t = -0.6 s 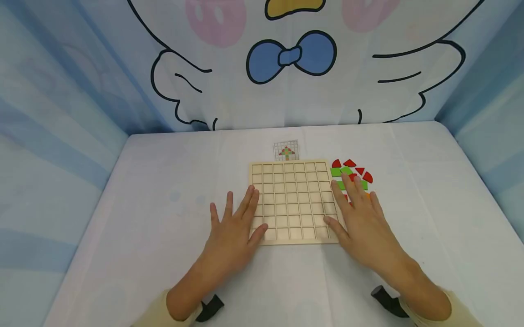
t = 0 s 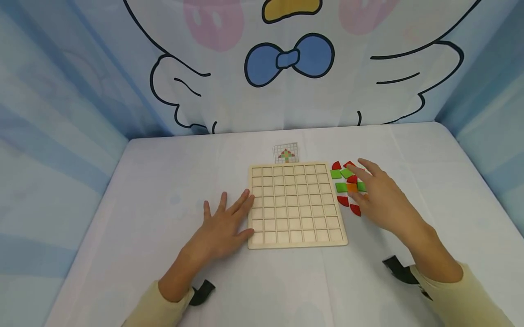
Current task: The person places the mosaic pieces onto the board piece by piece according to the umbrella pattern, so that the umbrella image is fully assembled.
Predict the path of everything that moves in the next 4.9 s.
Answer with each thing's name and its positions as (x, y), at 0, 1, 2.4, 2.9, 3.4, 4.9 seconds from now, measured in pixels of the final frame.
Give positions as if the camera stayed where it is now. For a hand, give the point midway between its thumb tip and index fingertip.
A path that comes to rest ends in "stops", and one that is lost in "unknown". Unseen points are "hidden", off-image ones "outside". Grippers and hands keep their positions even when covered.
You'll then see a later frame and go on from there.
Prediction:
red triangle tile: (360, 172) (360, 172) (355, 168) (338, 169) (309, 173) (289, 183)
right hand: (348, 182) (360, 170) (356, 169) (337, 169) (311, 174) (291, 183)

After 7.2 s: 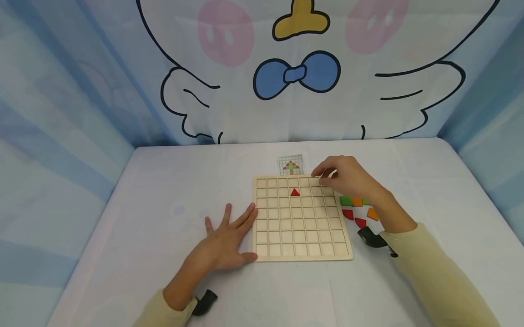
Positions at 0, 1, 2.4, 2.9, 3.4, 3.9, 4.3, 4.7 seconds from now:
red quarter-circle tile: (341, 179) (341, 179) (339, 176) (332, 175) (315, 182) (303, 188) (292, 195) (285, 201)
right hand: (317, 179) (341, 175) (339, 176) (333, 175) (318, 183) (305, 189) (295, 196) (287, 201)

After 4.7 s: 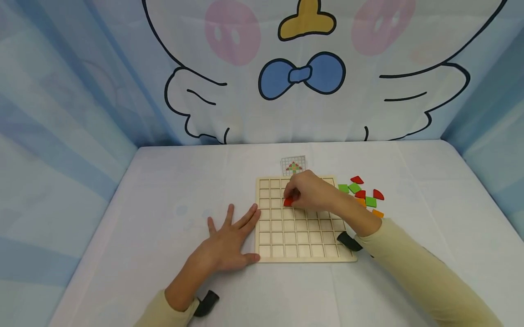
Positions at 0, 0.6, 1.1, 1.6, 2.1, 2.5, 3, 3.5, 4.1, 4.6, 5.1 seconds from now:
right hand: (290, 202) (288, 204) (288, 205) (288, 205) (289, 204) (290, 202) (301, 197) (319, 188) (345, 178) (367, 184) (376, 196)

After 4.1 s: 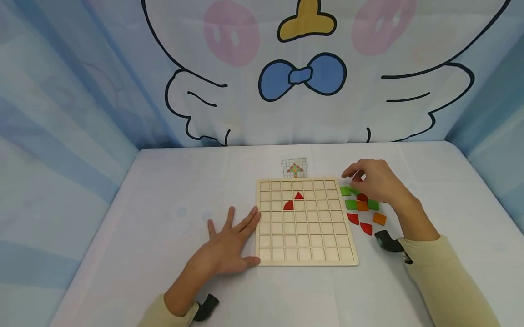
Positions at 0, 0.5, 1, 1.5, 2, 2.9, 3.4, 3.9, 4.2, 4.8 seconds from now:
red quarter-circle tile: (380, 198) (380, 198) (381, 197) (381, 196) (379, 191) (340, 194) (321, 199) (314, 203) (313, 204) (310, 206)
right hand: (347, 180) (369, 186) (379, 199) (379, 197) (377, 193) (340, 195) (321, 201) (316, 202) stops

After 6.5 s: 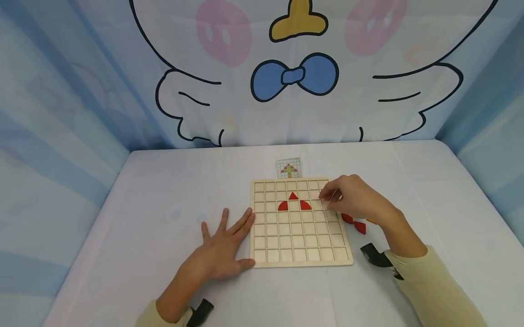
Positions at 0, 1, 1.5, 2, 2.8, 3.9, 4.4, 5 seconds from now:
red quarter-circle tile: (357, 195) (357, 195) (356, 196) (356, 195) (355, 194) (302, 208) (278, 216) (272, 218)
right hand: (326, 203) (360, 200) (361, 196) (357, 196) (354, 195) (304, 208) (279, 216) (274, 218)

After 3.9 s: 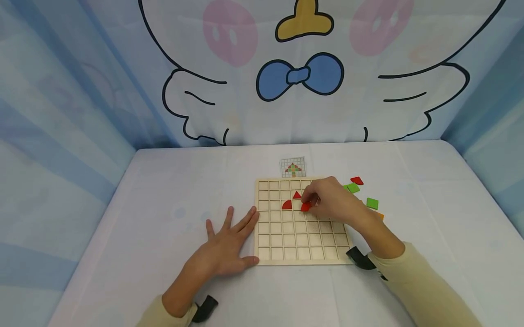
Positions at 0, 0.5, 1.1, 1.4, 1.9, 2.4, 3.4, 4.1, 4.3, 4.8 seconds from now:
red quarter-circle tile: (306, 207) (282, 215) (276, 217) stops
right hand: (308, 207) (283, 214) (278, 217) (278, 217) (278, 219) (296, 202) (355, 176) (361, 182) stops

